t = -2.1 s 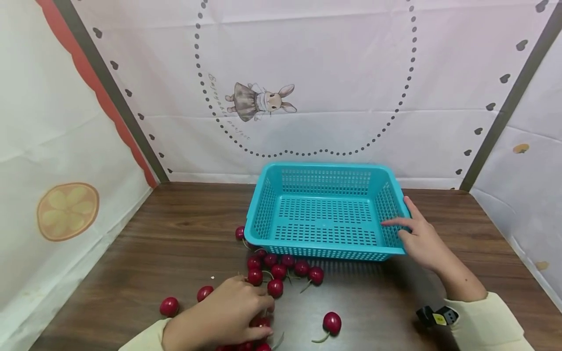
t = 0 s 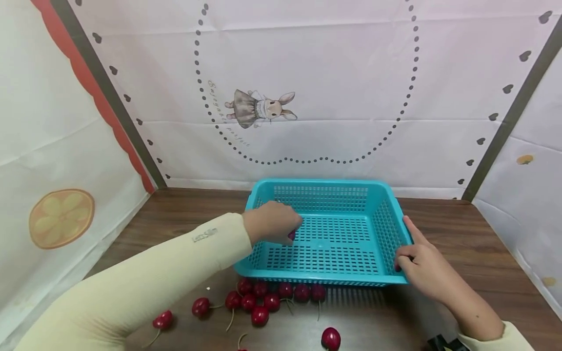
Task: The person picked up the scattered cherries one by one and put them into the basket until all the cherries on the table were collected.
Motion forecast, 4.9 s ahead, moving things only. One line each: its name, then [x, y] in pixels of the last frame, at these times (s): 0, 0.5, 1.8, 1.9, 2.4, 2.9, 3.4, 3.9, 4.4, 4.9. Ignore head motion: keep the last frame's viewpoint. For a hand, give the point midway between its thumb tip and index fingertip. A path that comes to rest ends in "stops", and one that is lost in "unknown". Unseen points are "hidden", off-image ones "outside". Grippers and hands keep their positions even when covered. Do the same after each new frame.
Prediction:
red cherry: [291, 235] hidden [303, 250] stops
red cherry: [163, 320] [163, 320] [163, 320] [163, 320] [163, 320] [163, 320] [164, 319] [164, 318] [167, 310] [205, 262]
left hand: [281, 240] [290, 247] [310, 231] [307, 227] [258, 243] [180, 283] [166, 305] [164, 316] [164, 311] [200, 265]
right hand: [382, 257] [382, 256] [379, 253] [379, 253] [377, 247] [383, 227] [386, 214] stops

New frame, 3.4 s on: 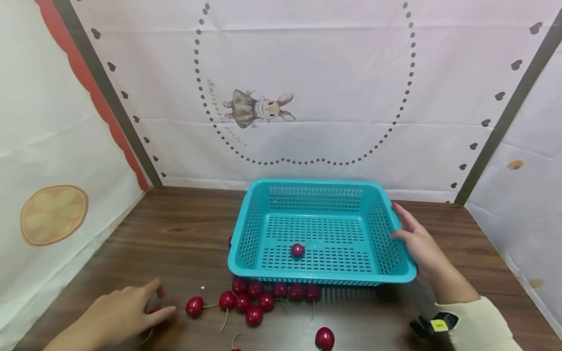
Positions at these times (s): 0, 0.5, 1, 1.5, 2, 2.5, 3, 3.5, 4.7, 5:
red cherry: [159, 317] [158, 315] [161, 307] [200, 260] [245, 238] [260, 239] [267, 253] [269, 259] [264, 265] [264, 265]
left hand: [161, 302] [159, 313] [159, 308] [196, 263] [241, 240] [256, 240] [261, 255] [263, 259] [264, 254] [258, 249]

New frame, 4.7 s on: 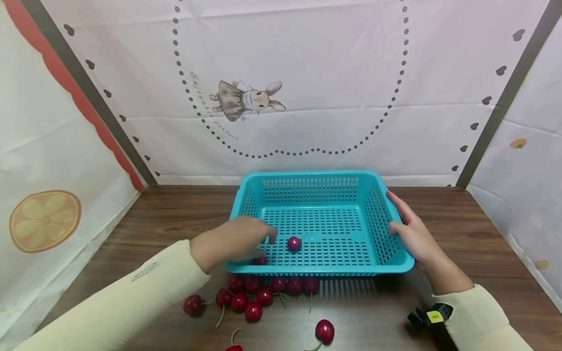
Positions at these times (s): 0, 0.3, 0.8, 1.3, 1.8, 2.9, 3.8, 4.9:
red cherry: hidden hidden hidden hidden hidden hidden [206, 214] [267, 240]
left hand: [260, 250] [252, 246] [215, 242] [217, 237] [226, 243] [225, 244] [203, 216] [261, 242]

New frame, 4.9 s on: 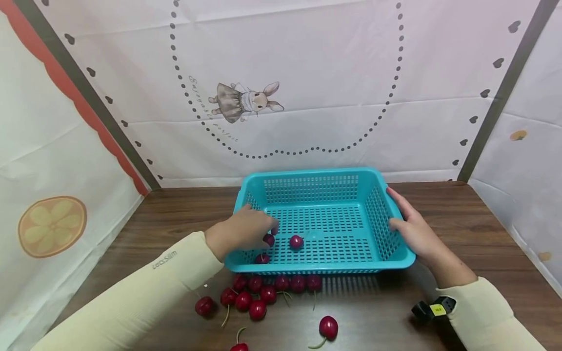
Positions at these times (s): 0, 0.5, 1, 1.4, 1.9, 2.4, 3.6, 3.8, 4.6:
left hand: [262, 241] [263, 248] [266, 240] [252, 215] [218, 201] [238, 230] [244, 231] [240, 227] [207, 221]

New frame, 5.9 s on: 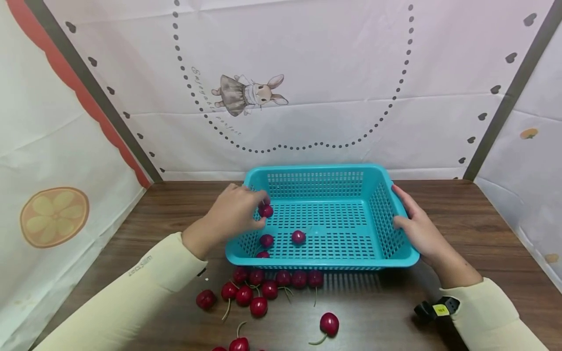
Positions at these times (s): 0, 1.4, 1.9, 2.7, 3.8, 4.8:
red cherry: [266, 211] [277, 238] stops
left hand: [256, 213] [268, 240] [268, 238] [246, 205] [241, 236] [223, 227]

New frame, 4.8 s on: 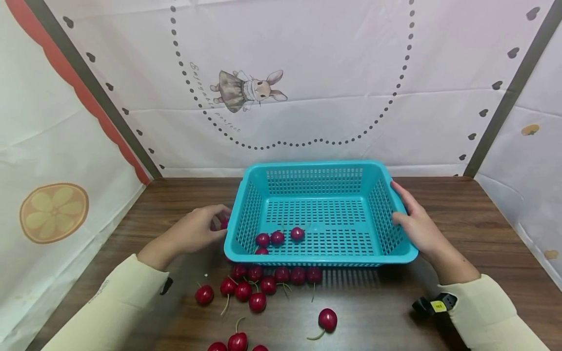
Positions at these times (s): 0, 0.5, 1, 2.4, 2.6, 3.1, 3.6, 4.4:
red cherry: [224, 222] [217, 210] [231, 203] [273, 232] [273, 233] [273, 233] [273, 234] [277, 229]
left hand: [222, 224] [211, 214] [224, 206] [268, 236] [269, 237] [271, 240] [270, 243] [272, 235]

